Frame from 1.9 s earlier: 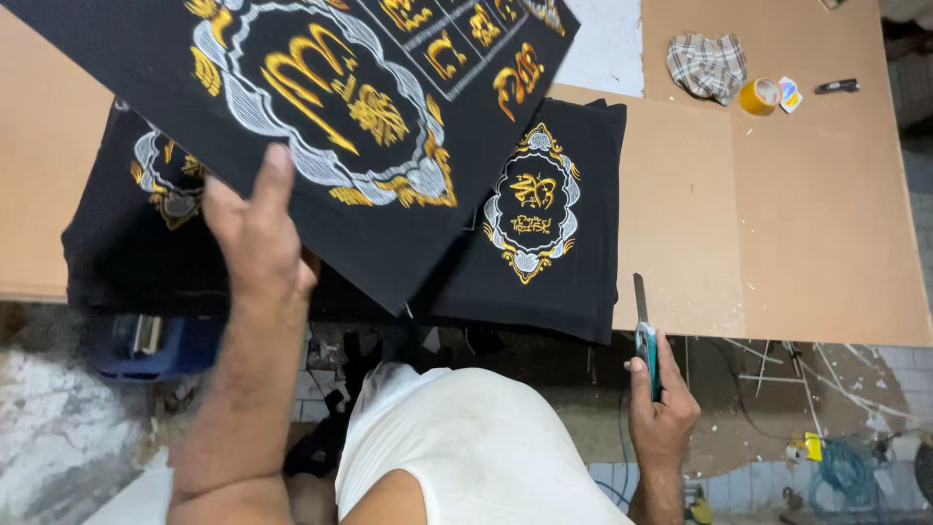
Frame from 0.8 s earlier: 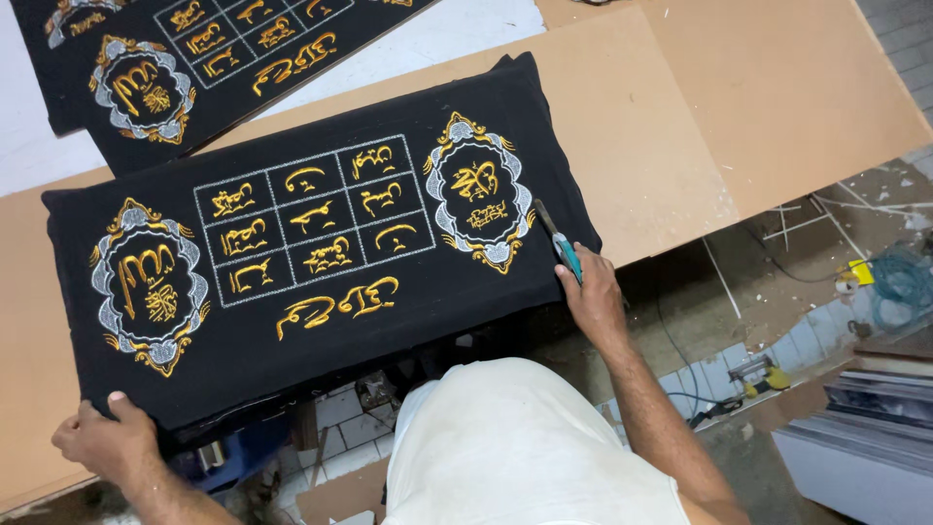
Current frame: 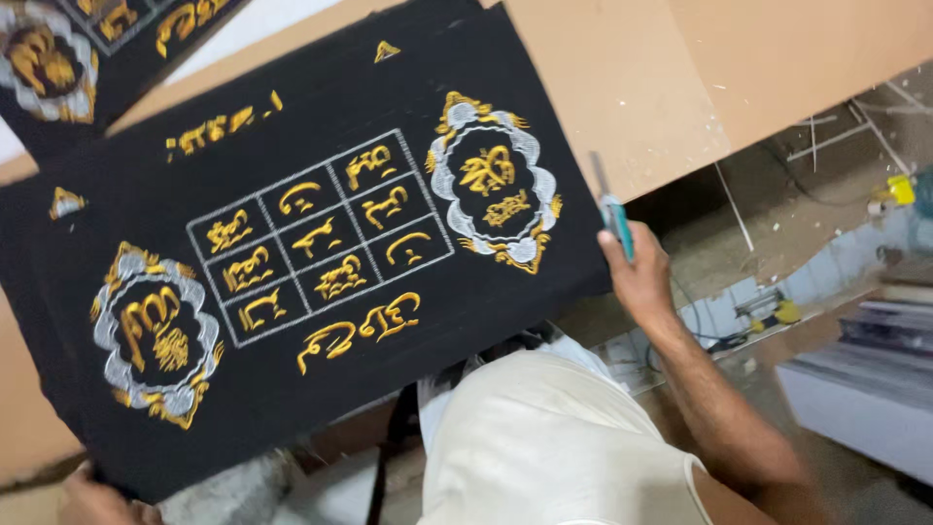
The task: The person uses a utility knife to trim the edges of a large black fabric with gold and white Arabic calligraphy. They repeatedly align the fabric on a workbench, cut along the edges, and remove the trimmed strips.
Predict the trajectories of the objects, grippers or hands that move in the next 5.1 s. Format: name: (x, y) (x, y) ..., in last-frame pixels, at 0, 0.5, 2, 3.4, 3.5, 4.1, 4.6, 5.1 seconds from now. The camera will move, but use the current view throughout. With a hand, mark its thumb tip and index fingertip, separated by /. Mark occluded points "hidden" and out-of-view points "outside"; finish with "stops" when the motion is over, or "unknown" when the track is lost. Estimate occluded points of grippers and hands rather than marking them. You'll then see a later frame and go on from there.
teal utility knife: (614, 216) (488, 219) hidden (715, 245) (739, 245) (829, 218) (587, 286) (291, 445)
black calligraphy fabric panel: (318, 236) (299, 259) (273, 294) (374, 244) (374, 244) (337, 220) (308, 197) (269, 248)
left hand: (105, 452)/(106, 448) (160, 457)/(164, 453) (141, 474)/(142, 475) unknown
right hand: (605, 234)/(616, 228) (486, 249)/(491, 230) (182, 450)/(155, 458) (753, 259)/(713, 241) (765, 256)/(737, 233) (822, 251)/(846, 200) (596, 312)/(590, 264) (338, 436)/(292, 446)

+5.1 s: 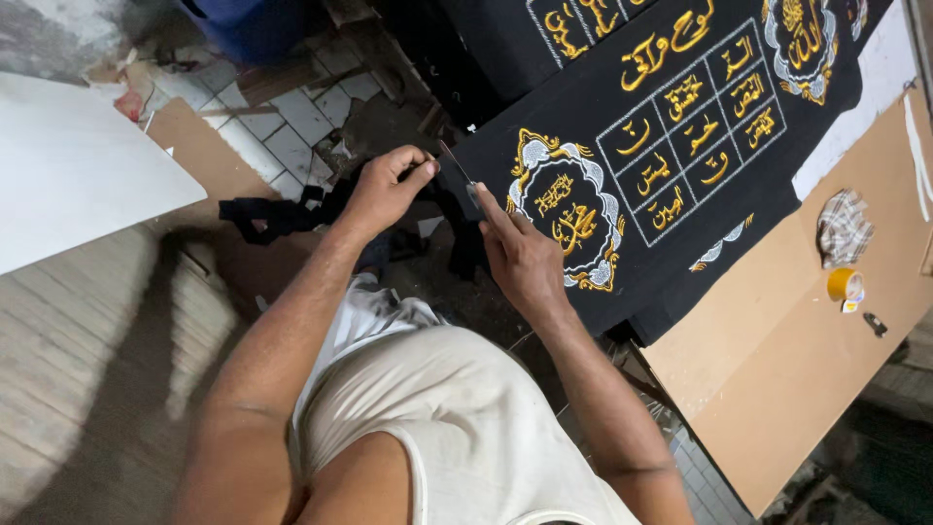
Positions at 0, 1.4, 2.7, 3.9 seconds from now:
teal utility knife: (466, 181) (540, 328) (641, 305) (413, 10)
black calligraphy fabric panel: (691, 134) (689, 158) (617, 205) (608, 187)
left hand: (435, 167)/(432, 170) (399, 184)/(397, 184) (270, 203)/(273, 201) (391, 16)/(393, 25)
right hand: (484, 228)/(481, 187) (565, 362)/(552, 327) (632, 321)/(654, 303) (437, 69)/(428, 5)

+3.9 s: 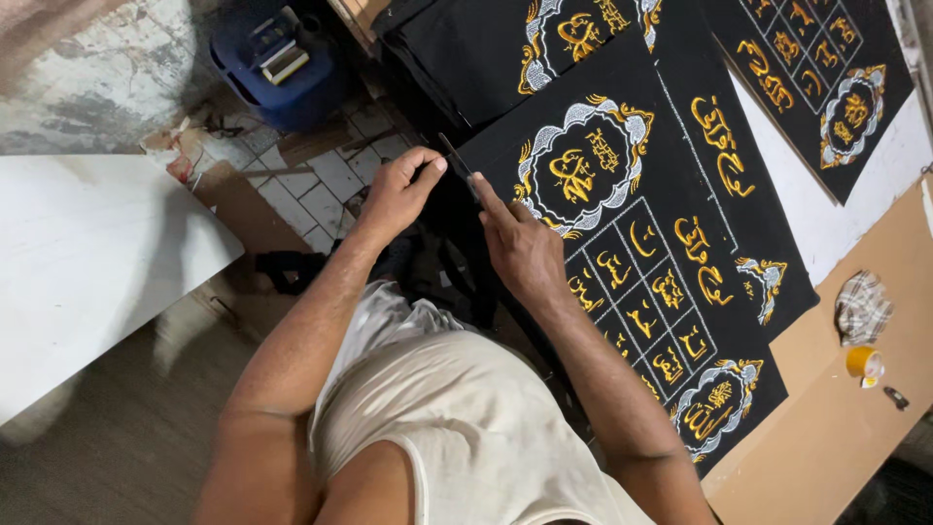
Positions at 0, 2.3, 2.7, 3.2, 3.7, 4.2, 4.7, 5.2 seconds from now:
teal utility knife: (465, 172) outside outside outside (566, 345) (499, 304) (498, 302) (613, 475)
black calligraphy fabric panel: (634, 306) (633, 343) (654, 344) (684, 275) (707, 244) (699, 240) (700, 247) (703, 283)
left hand: (442, 162)/(441, 164) (504, 344)/(474, 310) (644, 431)/(634, 396) (575, 276)/(566, 262) (476, 278)/(477, 274) (478, 277)/(474, 276) (477, 278)/(472, 279) (440, 305)/(424, 295)
right hand: (483, 217)/(479, 172) outside outside outside (567, 379)/(578, 352) (518, 342)/(511, 310) (516, 336)/(505, 304) (625, 511)/(617, 477)

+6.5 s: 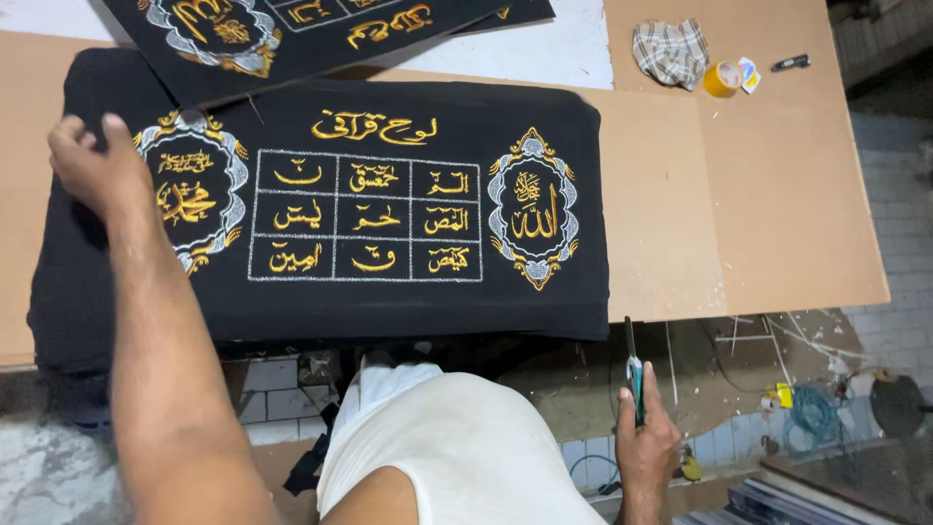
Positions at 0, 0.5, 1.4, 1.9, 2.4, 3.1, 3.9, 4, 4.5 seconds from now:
teal utility knife: (634, 373) (592, 282) (584, 288) (595, 288) (589, 283) (668, 311) (263, 310) (188, 348) (116, 389)
black calligraphy fabric panel: (328, 22) (328, 22) outside outside stops
black calligraphy fabric panel: (364, 219) (370, 225) (374, 229) (374, 229) (368, 229) (407, 273) (409, 257) stops
left hand: (119, 120)/(89, 113) (92, 308)/(64, 300) (163, 10)/outside (96, 259)/(77, 248) (48, 295)/(32, 306) (86, 377)/(98, 361) (141, 366)/(129, 363) (143, 366)/(140, 365) (118, 384)/(120, 383)
right hand: (624, 390)/(651, 363) (583, 301)/(600, 294) (574, 307)/(593, 298) (583, 301)/(599, 294) (582, 302)/(596, 297) (654, 323)/(662, 330) (271, 333)/(266, 309) (213, 364)/(186, 336) (179, 388)/(119, 383)

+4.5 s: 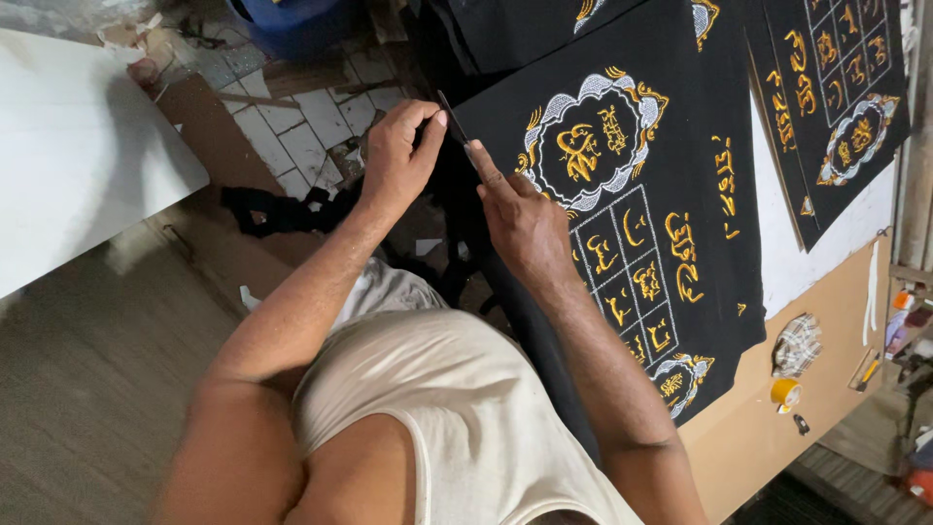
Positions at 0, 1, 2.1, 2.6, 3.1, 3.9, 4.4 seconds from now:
teal utility knife: (461, 134) (479, 181) (549, 343) (580, 444) outside outside (618, 441)
black calligraphy fabric panel: (615, 284) (615, 278) (594, 280) (594, 280) (594, 280) (676, 328) (694, 283)
black fabric strip: hidden (472, 215) (439, 275) (452, 352) (463, 415) hidden hidden
left hand: (442, 115)/(439, 113) (403, 131)/(395, 130) (286, 190)/(286, 189) unknown
right hand: (481, 191)/(477, 141) (504, 229)/(496, 182) (560, 370)/(551, 336) (595, 477)/(590, 445) outside outside (604, 458)/(631, 439)

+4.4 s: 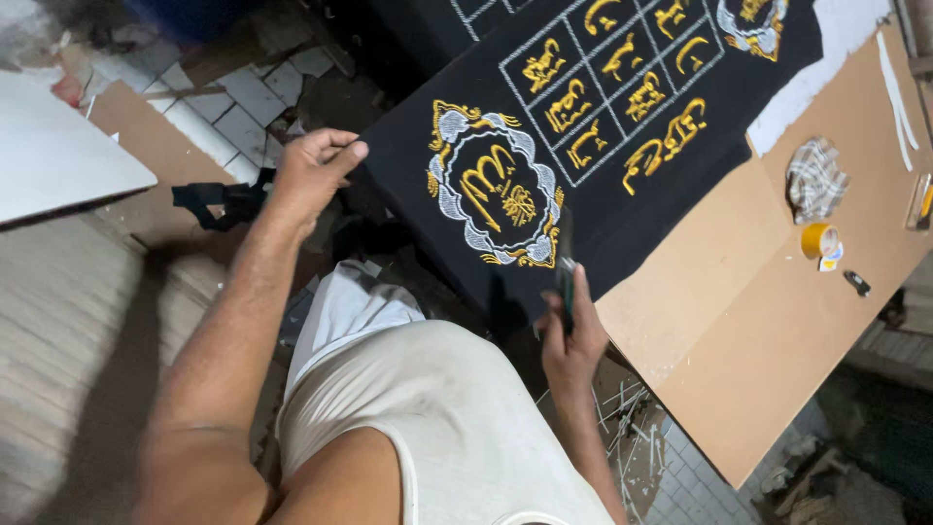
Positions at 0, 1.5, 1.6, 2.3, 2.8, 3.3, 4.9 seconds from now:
teal utility knife: (566, 277) (485, 311) (521, 345) (589, 373) (548, 210) (583, 181) (370, 102)
black calligraphy fabric panel: (612, 70) (600, 94) (600, 94) (576, 128) (518, 109) (561, 122) (561, 150)
left hand: (364, 149)/(361, 144) (317, 167)/(314, 170) (307, 181)/(303, 181) (483, 315)/(462, 318) (105, 16)/outside outside outside
right hand: (556, 304)/(578, 269) (508, 341)/(494, 307) (541, 378)/(529, 346) (580, 385)/(599, 367) (536, 233)/(558, 220) (560, 181)/(579, 181) (394, 139)/(372, 91)

